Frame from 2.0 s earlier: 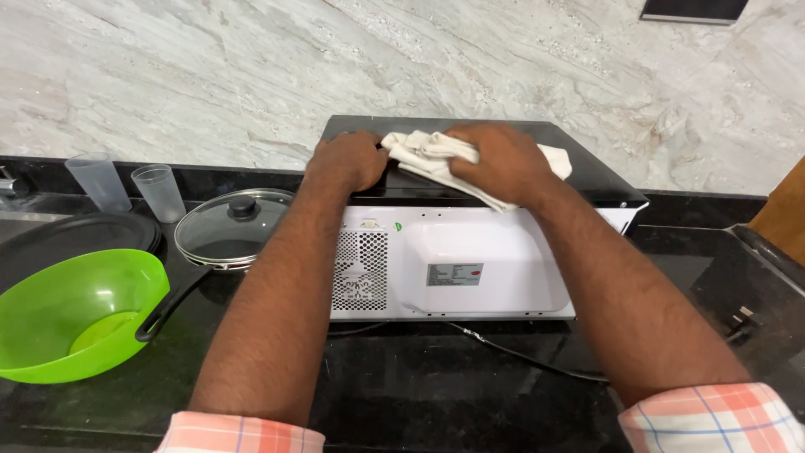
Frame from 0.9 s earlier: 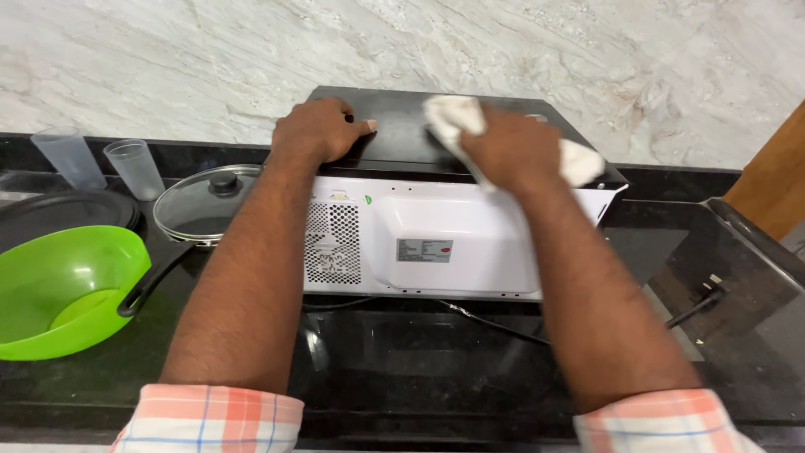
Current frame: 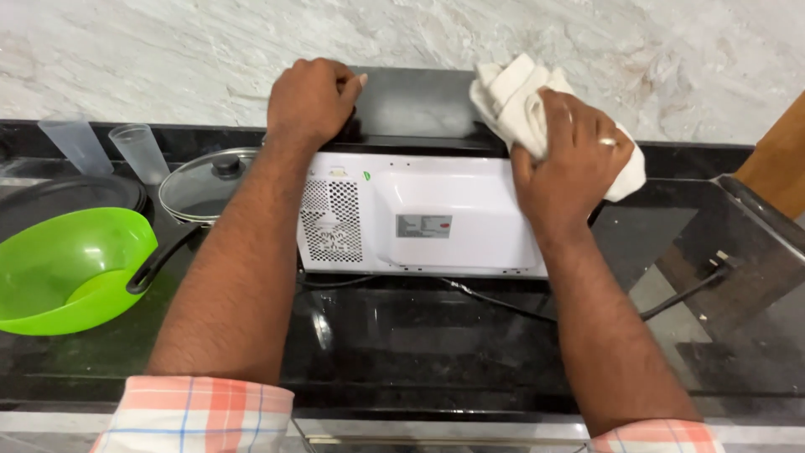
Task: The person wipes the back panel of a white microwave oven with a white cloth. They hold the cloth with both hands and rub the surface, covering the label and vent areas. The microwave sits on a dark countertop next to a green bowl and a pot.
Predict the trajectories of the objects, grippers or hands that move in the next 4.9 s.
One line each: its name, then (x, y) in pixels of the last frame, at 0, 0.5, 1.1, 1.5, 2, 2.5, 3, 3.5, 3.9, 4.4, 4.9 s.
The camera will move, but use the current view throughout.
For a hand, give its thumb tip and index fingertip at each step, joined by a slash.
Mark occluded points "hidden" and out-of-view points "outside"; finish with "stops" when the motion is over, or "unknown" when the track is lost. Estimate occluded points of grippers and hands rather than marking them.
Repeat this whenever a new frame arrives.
white cloth: (535, 113) (580, 160) (646, 178) (539, 190) (492, 212) (500, 203) (468, 224) (495, 200) (546, 185) (538, 183) (545, 184)
left hand: (364, 80)/(352, 85) (407, 179)/(379, 129) (438, 255)/(406, 189) (445, 286)/(427, 208) (439, 281)/(413, 205) (438, 280)/(396, 199) (438, 275)/(395, 200) (438, 277)/(400, 198) stops
right hand: (527, 143)/(555, 95) (546, 195)/(572, 179) (598, 207)/(657, 196) (517, 217)/(551, 201) (493, 236)/(490, 204) (483, 227)/(510, 202) (464, 242)/(477, 213) (480, 221)/(517, 192) (511, 207)/(563, 178) (511, 211)/(553, 181) (515, 216)/(559, 184)

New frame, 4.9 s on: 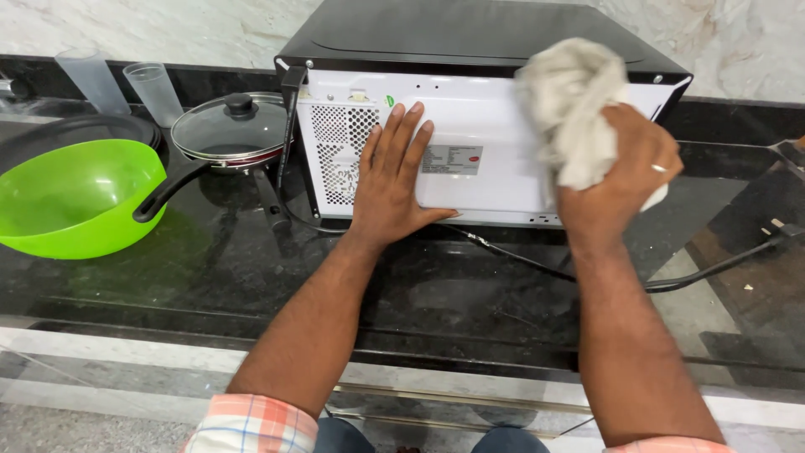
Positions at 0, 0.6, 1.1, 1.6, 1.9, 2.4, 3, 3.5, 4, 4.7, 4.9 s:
white cloth: (579, 113) (577, 118) (539, 128) (499, 151) (559, 124) (587, 115) (580, 117) (576, 116) (561, 119) (537, 131) (511, 141)
right hand: (543, 149)/(595, 113) (540, 152)/(601, 115) (519, 157)/(554, 128) (489, 173)/(509, 137) (548, 147)/(595, 118) (557, 146)/(613, 113) (560, 145)/(607, 114) (534, 148)/(599, 111) (524, 149)/(581, 115) (518, 155)/(574, 119) (502, 157)/(532, 128)

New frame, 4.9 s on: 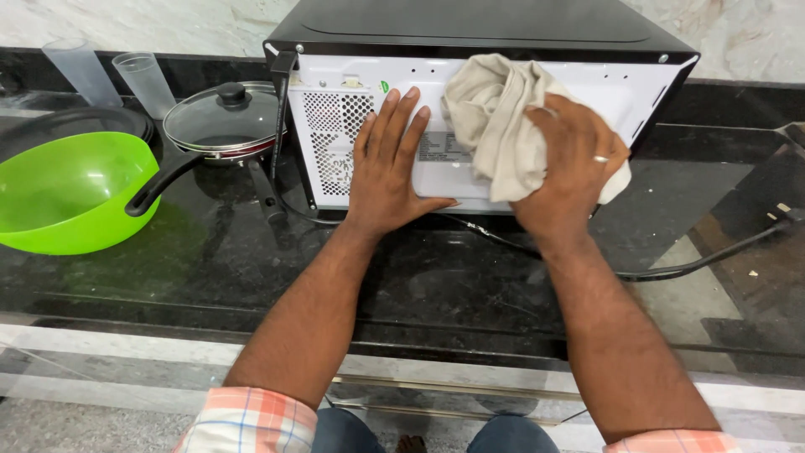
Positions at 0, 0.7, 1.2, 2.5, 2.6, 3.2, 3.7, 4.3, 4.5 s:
white cloth: (509, 123) (570, 100) (568, 105) (512, 123) (520, 120) (530, 114) (479, 143) (465, 168) (462, 169)
left hand: (455, 204)/(422, 111) (458, 207)/(424, 111) (457, 206)/(425, 110) (458, 206)/(421, 110) (458, 205)/(423, 110) (459, 205)/(422, 110) (453, 196)/(423, 115) (434, 172)/(421, 124) (465, 237)/(455, 139)
right hand: (500, 141)/(531, 109) (541, 128)/(595, 100) (530, 134)/(598, 97) (505, 146)/(540, 113) (508, 136)/(548, 110) (509, 144)/(553, 110) (462, 165)/(519, 114) (475, 188)/(482, 164) (486, 180)/(476, 153)

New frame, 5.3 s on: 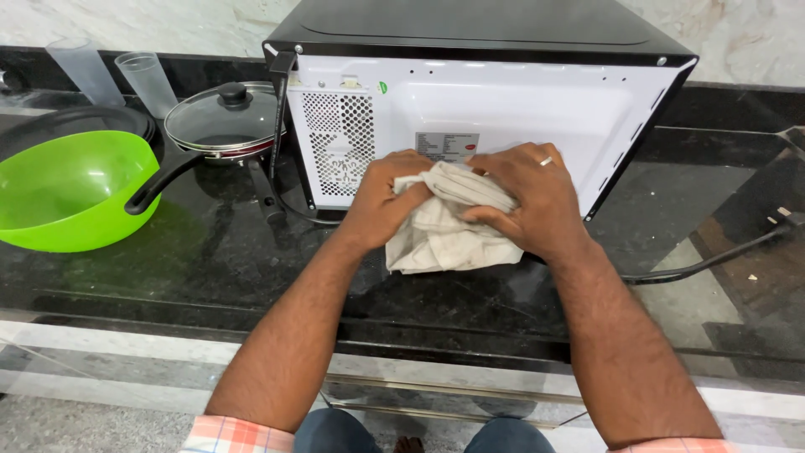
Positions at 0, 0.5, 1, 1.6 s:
white cloth: (453, 220) (446, 222) (453, 244) (453, 260)
left hand: (433, 186)/(443, 184) (406, 181)/(430, 177) (444, 216)/(409, 211) (444, 266)/(439, 233)
right hand: (458, 219)/(471, 169) (483, 184)/(479, 171) (492, 175)/(495, 188) (464, 222)/(463, 198)

